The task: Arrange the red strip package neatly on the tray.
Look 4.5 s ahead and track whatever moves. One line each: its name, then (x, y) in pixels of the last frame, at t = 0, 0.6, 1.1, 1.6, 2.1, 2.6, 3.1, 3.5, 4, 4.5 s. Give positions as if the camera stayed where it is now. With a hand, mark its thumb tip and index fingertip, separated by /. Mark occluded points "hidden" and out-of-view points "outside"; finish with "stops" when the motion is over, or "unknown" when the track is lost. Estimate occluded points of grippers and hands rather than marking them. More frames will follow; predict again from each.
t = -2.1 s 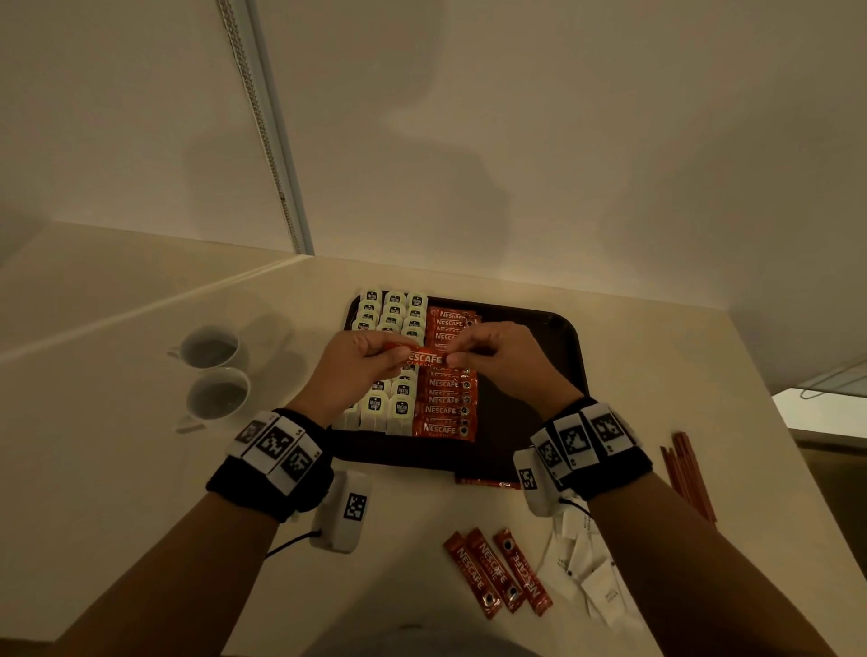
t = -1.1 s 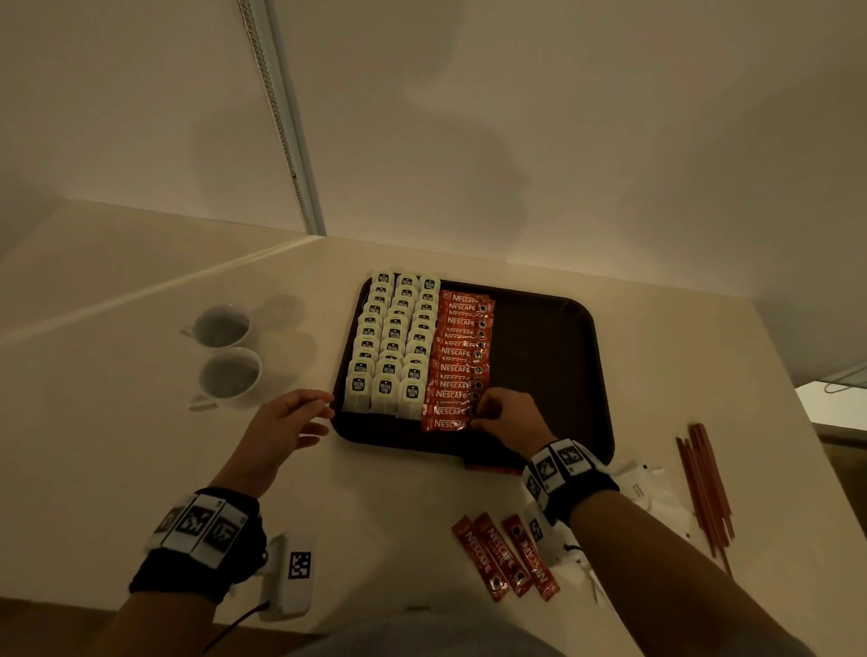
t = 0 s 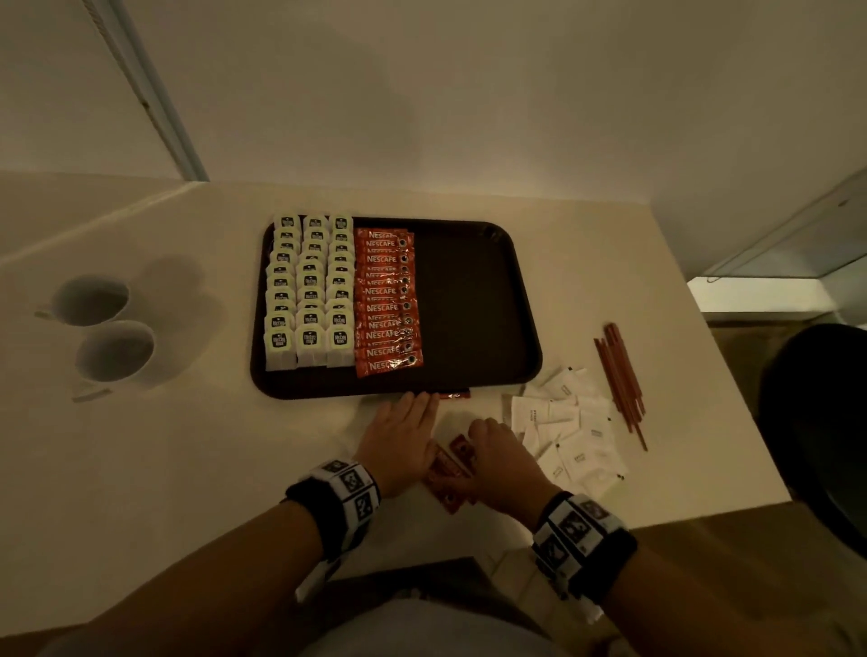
red Nescafe sachet: (444, 396) (379, 407) (348, 315) (369, 295) (351, 262) (367, 279) (411, 347) (410, 370) (391, 363) (387, 362)
red Nescafe sachet: (444, 490) (403, 450) (415, 298) (410, 242) (415, 246) (421, 260) (444, 329) (437, 351) (417, 345) (417, 329)
red Nescafe sachet: (454, 469) (439, 387) (423, 294) (418, 239) (421, 244) (427, 257) (451, 327) (442, 349) (421, 342) (422, 325)
red Nescafe sachet: (463, 450) (447, 376) (429, 291) (424, 237) (425, 242) (432, 255) (456, 324) (446, 346) (425, 340) (426, 324)
left hand: (445, 439)/(437, 393) (370, 417)/(380, 407) (352, 328)/(365, 314) (363, 289)/(373, 276) (351, 265)/(354, 255) (363, 282)/(361, 270) (372, 360)/(367, 331) (364, 381)/(365, 362) (370, 375)/(361, 353) (366, 379)/(356, 356)
right hand: (434, 474)/(466, 426) (421, 457)/(422, 431) (411, 313)/(405, 314) (378, 265)/(371, 258) (378, 270)/(379, 270) (389, 279)/(392, 277) (438, 346)/(435, 343) (429, 369)/(427, 360) (406, 360)/(409, 349) (404, 352)/(413, 332)

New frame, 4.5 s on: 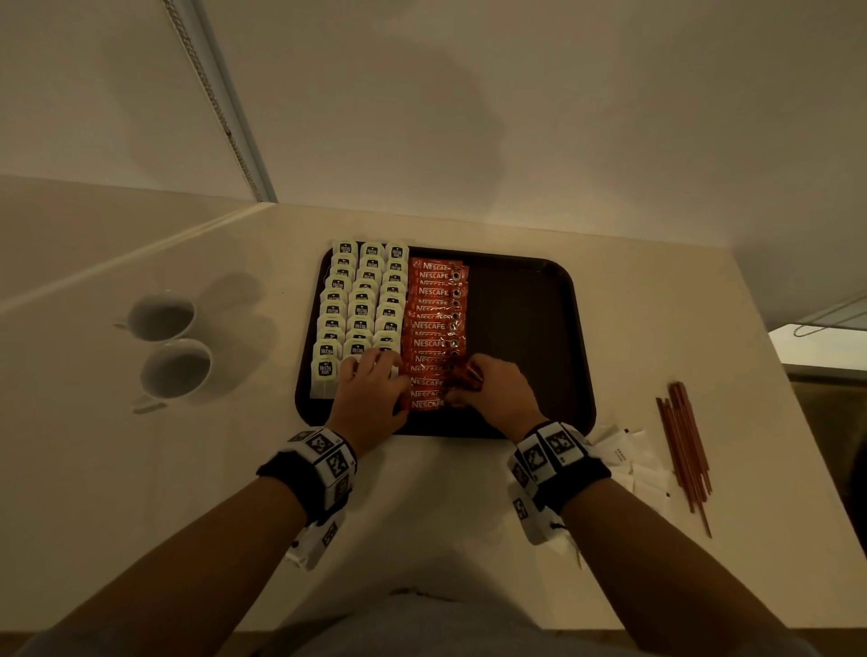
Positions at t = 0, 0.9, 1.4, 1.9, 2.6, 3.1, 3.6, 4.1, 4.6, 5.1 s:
red Nescafe sachet: (465, 374) (443, 337) (430, 322) (417, 324) (441, 366) (429, 419) (430, 415) (435, 412) (436, 420) (436, 420)
red Nescafe sachet: (470, 371) (491, 324) (483, 327) (479, 305) (496, 353) (466, 398) (472, 392) (487, 385) (491, 383) (460, 324)
red Nescafe sachet: (474, 370) (498, 323) (489, 322) (492, 301) (504, 346) (472, 394) (477, 389) (492, 380) (504, 382) (502, 310)
left hand: (406, 418)/(399, 393) (424, 323)/(431, 318) (415, 306)/(411, 298) (427, 318)/(430, 304) (408, 358)/(400, 322) (419, 409)/(413, 388) (414, 435)/(405, 414) (409, 430)/(402, 409) (417, 422)/(405, 402) (448, 322)/(445, 314)
right hand: (448, 394)/(459, 373) (467, 326)/(457, 331) (452, 338)/(453, 335) (449, 321)/(452, 314) (476, 365)/(474, 358) (456, 413)/(454, 399) (456, 407)/(466, 399) (464, 394)/(477, 396) (488, 370)/(477, 368) (477, 312)/(461, 319)

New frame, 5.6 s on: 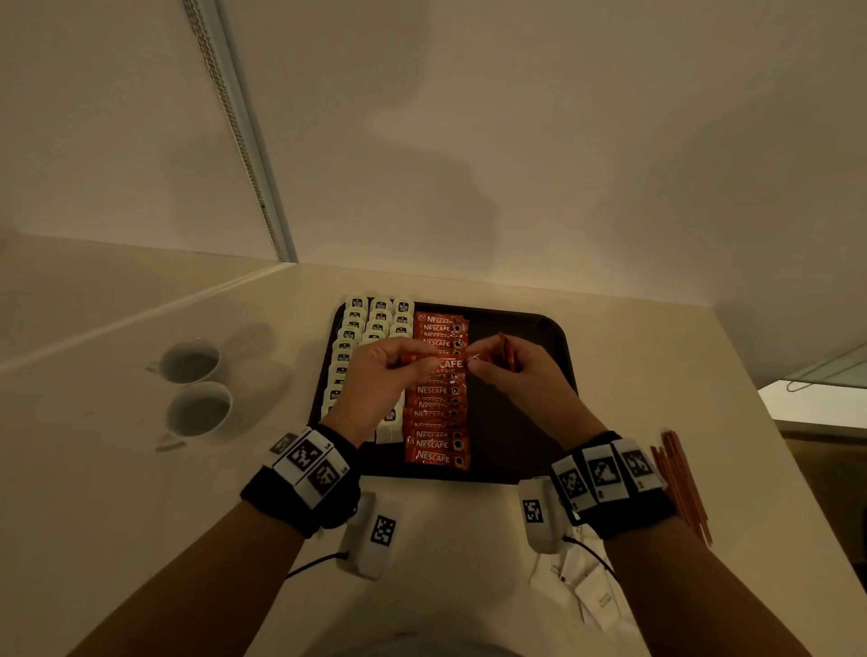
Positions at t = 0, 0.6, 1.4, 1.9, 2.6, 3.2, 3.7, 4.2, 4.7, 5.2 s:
red Nescafe sachet: (444, 364) (442, 382) (434, 462) (436, 461) (436, 461) (436, 461) (436, 461) (436, 461) hidden hidden
red Nescafe sachet: (507, 352) (440, 373) (362, 398) (368, 392) (444, 348) (440, 344) (424, 361) (470, 427) (451, 457) (434, 460)
left hand: (434, 363)/(436, 349) (423, 383)/(430, 372) (392, 401)/(392, 391) (393, 390)/(395, 385) (429, 360)/(432, 337) (441, 347)/(440, 333) (426, 355)/(426, 347) (427, 452)/(429, 435) (416, 485)/(423, 458) (413, 476)/(419, 454)
right hand: (474, 363)/(469, 356) (478, 383)/(469, 376) (456, 461)/(452, 448) (456, 419)/(460, 428) (482, 347)/(466, 347) (449, 359)/(436, 350) (443, 372)/(438, 365) (491, 428)/(479, 426) (474, 452)/(465, 446) (453, 454)/(451, 449)

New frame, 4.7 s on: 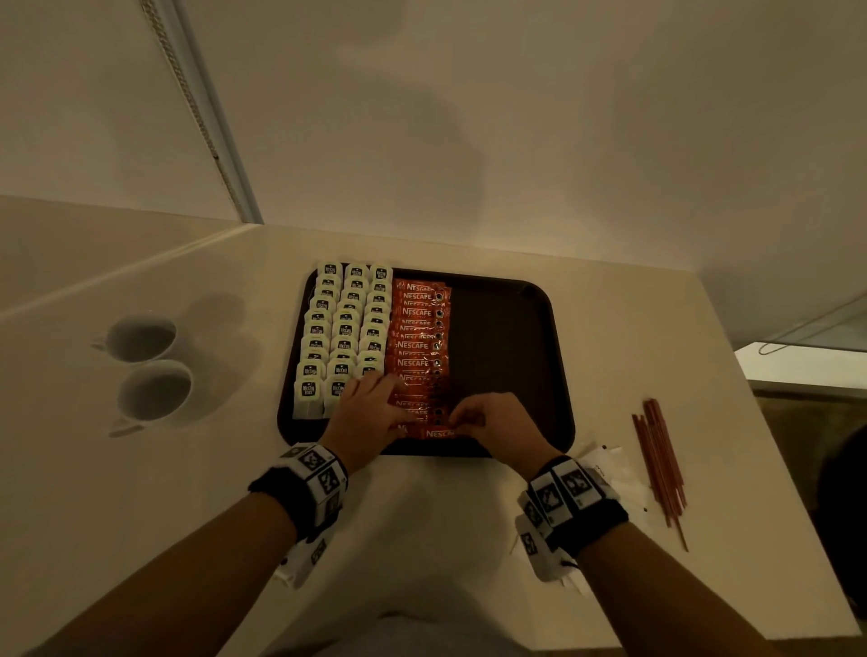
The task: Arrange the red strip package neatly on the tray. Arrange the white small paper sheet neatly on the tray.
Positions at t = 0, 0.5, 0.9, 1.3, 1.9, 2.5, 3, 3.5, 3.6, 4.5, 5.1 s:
red Nescafe sachet: (433, 432) (416, 436) stops
pile of white sugar packets: (607, 494) (607, 494) (607, 494) (607, 494) (607, 494) (607, 494) (607, 494) (588, 537) (572, 543) (504, 556) (500, 562)
left hand: (397, 461)/(404, 434) (394, 452)/(400, 430) (390, 446)/(385, 417) (382, 432)/(375, 417) (381, 426)/(373, 416) (286, 440)/(287, 425) (224, 496)/(238, 489) (325, 515)/(340, 513) (376, 519)/(392, 516) (500, 525)/(482, 465) (491, 507)/(487, 471)
right hand: (457, 427)/(448, 420) (436, 429)/(433, 424) (434, 432)/(442, 411) (445, 438)/(456, 406) (458, 398)/(462, 384) (460, 379)/(460, 367) (610, 502)/(614, 450) (539, 538)/(587, 463) (525, 538)/(574, 465) (513, 526)/(530, 477) (481, 533)/(491, 480)

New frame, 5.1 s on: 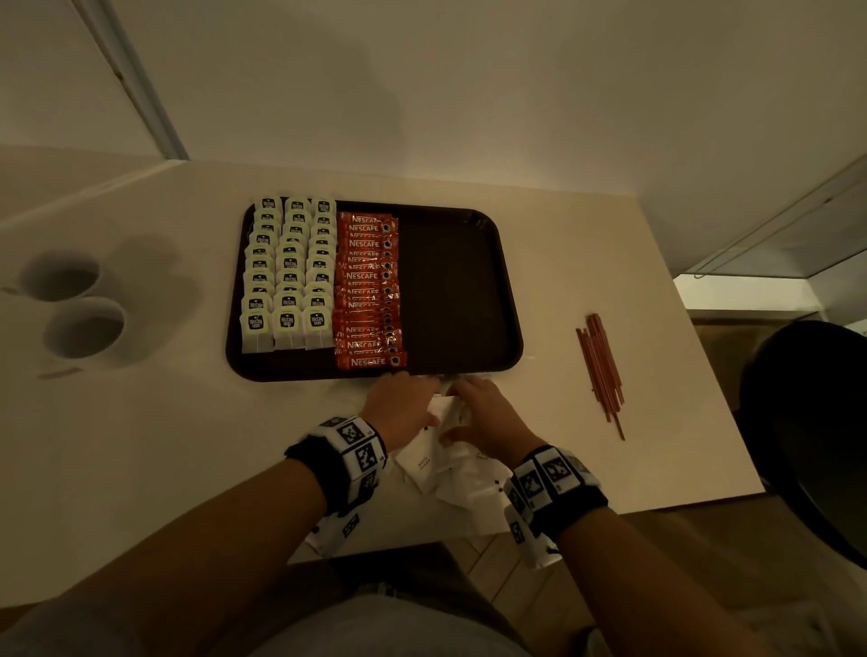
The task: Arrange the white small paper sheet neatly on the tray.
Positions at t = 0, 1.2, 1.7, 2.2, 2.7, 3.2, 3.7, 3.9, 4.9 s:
pile of white sugar packets: (454, 458) (435, 440) stops
small stack of white sugar packets: hidden (358, 341) (337, 321) (301, 293) (317, 251) (320, 206) (298, 201) (301, 195) (319, 221)
white sugar packet: hidden (417, 360) (403, 342) (422, 311) (380, 233) (385, 197) (371, 224) (369, 224) (373, 234)
left hand: (445, 415)/(440, 385) (374, 350)/(376, 329) (371, 320)/(381, 304) (330, 280)/(334, 273) (354, 246)/(351, 222) (368, 217)/(372, 199) (351, 213)/(340, 188) (352, 205)/(340, 181) (361, 237)/(332, 209)
right hand: (439, 441)/(446, 395) (409, 350)/(404, 337) (387, 325)/(390, 301) (412, 292)/(402, 276) (379, 228)/(396, 222) (387, 214)/(380, 183) (385, 215)/(375, 207) (376, 232)/(369, 210) (373, 203)/(371, 199)

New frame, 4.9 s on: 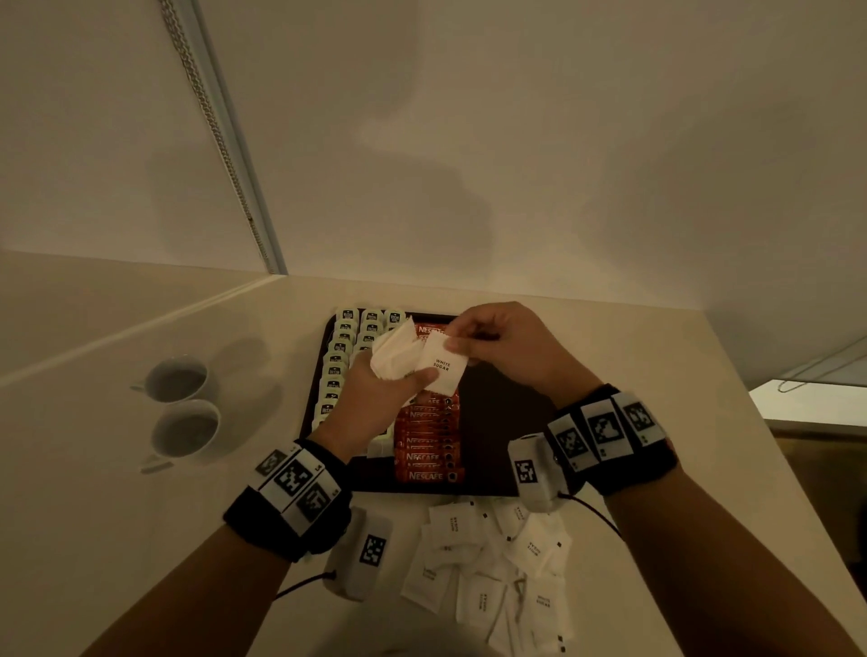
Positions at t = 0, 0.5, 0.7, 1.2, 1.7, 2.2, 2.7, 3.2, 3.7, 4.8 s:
small stack of white sugar packets: (397, 352) (403, 378) (378, 389) (360, 379) (361, 374) (371, 357) (374, 331) (380, 321) (381, 339) (364, 358)
white sugar packet: (443, 363) (449, 374) (488, 343) (479, 334) (472, 328) (471, 329) (471, 333) stops
white sugar packet: hidden hidden hidden hidden hidden hidden (415, 327) (426, 320) (468, 299) (499, 332)
left hand: (434, 369)/(408, 340) (439, 398)/(432, 372) (393, 381)/(410, 379) (370, 376)/(389, 371) (375, 378)/(388, 363) (400, 354)/(386, 346) (391, 304)/(400, 310) (420, 327)/(404, 307) (402, 336)/(404, 326) (383, 368)/(379, 350)
right hand: (447, 341)/(445, 336) (458, 357)/(453, 355) (499, 332)/(494, 329) (484, 326)/(486, 321) (476, 316)/(476, 315) (475, 316)/(476, 314) (418, 308)/(416, 305) (425, 302)/(423, 304) (476, 281)/(476, 279) (501, 313)/(500, 315)

